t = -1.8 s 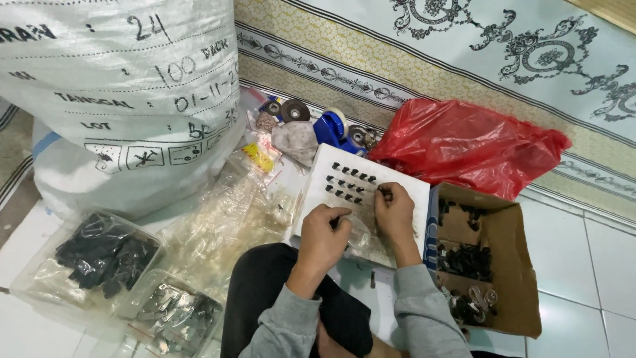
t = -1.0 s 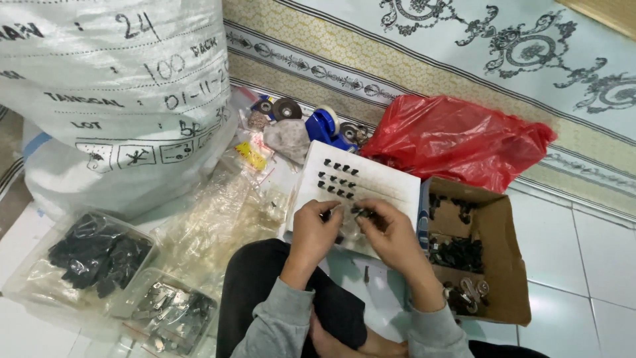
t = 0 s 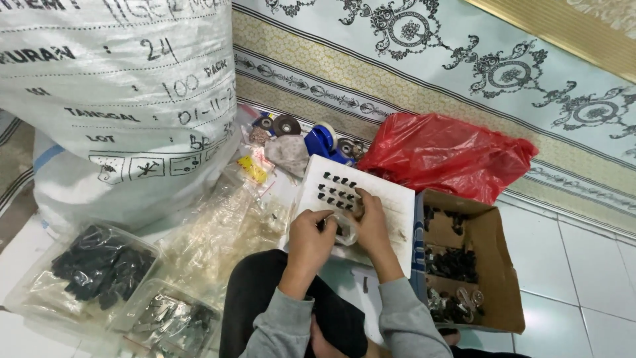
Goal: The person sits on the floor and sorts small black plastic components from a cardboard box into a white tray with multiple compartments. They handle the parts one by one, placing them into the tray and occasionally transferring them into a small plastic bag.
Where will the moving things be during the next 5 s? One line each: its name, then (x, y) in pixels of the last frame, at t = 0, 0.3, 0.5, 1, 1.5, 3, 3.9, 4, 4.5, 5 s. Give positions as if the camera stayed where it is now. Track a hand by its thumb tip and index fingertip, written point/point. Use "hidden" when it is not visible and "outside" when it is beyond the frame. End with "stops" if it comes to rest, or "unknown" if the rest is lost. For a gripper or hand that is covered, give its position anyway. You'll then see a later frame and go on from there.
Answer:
small clear plastic bag: (344, 230) (345, 229) (345, 229) (347, 229) (344, 234) (333, 226) stops
small black plastic part: (353, 184) (353, 184) (353, 184) (361, 188) (348, 226) hidden hidden hidden hidden hidden
left hand: (333, 218)/(333, 214) (332, 217)/(334, 213) (333, 215)/(334, 212) (336, 215)/(336, 212) (340, 215)/(338, 215) (323, 207)/(324, 209) (319, 207)/(321, 207) stops
right hand: (344, 211)/(357, 189) (348, 204)/(350, 192) (350, 199)/(353, 194) (355, 189)/(356, 180) (346, 235)/(343, 218) (345, 183)/(345, 175) (332, 223)/(333, 208) (344, 214)/(340, 207) (330, 199)/(334, 188) (339, 182)/(338, 176)

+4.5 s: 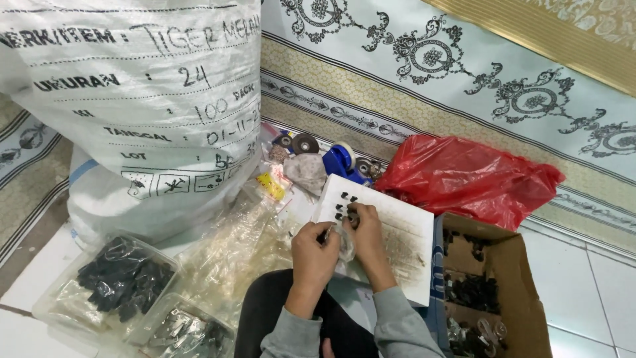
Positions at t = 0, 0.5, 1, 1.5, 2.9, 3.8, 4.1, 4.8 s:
small clear plastic bag: (344, 247) (348, 249) (339, 248) (333, 245) (343, 240) (338, 245) (338, 247) (379, 269)
small black plastic part: (345, 195) (345, 195) (345, 195) (345, 195) (350, 192) (344, 228) hidden hidden
small black plastic part: (354, 199) (357, 201) (348, 240) hidden hidden hidden hidden hidden
left hand: (330, 231)/(334, 226) (335, 229)/(337, 225) (336, 226)/(335, 224) (317, 219)/(324, 218) (328, 218)/(332, 216) (328, 216)/(332, 215) (333, 220)/(335, 216) (380, 261)/(371, 247)
right hand: (346, 219)/(350, 207) (356, 202)/(354, 195) (341, 243)/(336, 231) (335, 217)/(350, 203) (344, 201)/(343, 192) (337, 234)/(330, 217) (341, 232)/(338, 220) (383, 260)/(388, 254)

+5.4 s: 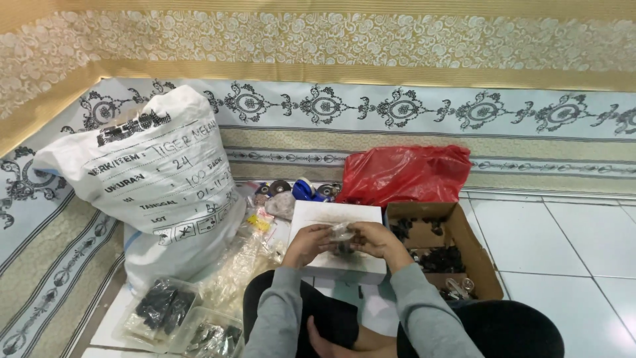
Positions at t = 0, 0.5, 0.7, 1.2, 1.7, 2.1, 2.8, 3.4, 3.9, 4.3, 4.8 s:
small clear plastic bag: (342, 240) (348, 243) (351, 238) (355, 243) (357, 244) (354, 237) (356, 235) (351, 225) (348, 235) (350, 252) (350, 248)
left hand: (336, 230)/(333, 228) (340, 222)/(338, 218) (341, 226)/(338, 223) (346, 224)/(346, 219) (344, 224)/(344, 222) (345, 226)/(344, 222) (342, 221)/(346, 216) (343, 194)/(349, 192) (342, 254)/(343, 251) (343, 224)/(337, 227) (334, 224)/(329, 211)
right hand: (345, 228)/(347, 230) (346, 231)/(352, 227) (350, 229)/(353, 227) (355, 235)/(358, 233) (357, 231)/(359, 226) (363, 233)/(361, 226) (366, 223)/(364, 219) (366, 201)/(359, 202) (368, 258)/(363, 257) (368, 279)/(363, 274) (372, 273)/(371, 271)

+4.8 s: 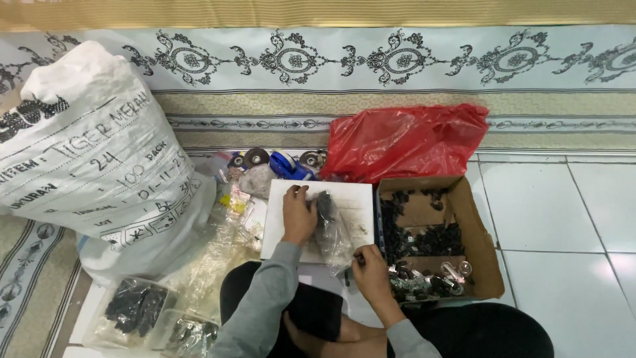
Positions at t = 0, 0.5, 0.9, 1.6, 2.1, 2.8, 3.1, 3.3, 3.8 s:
left hand: (313, 201)/(307, 186) (327, 215)/(325, 208) (339, 226)/(331, 197) (327, 273)/(334, 242) (331, 268)/(337, 256) (331, 263)/(332, 262) (324, 253)/(324, 251) (322, 255)/(324, 252) (319, 256)/(325, 251)
right hand: (356, 259)/(355, 256) (354, 261)/(351, 256) (354, 259)/(351, 251) (356, 268)/(348, 255) (357, 266)/(351, 259) (348, 253)/(347, 250) (345, 250)/(347, 240) (342, 257)/(345, 252) (347, 252)/(345, 245)

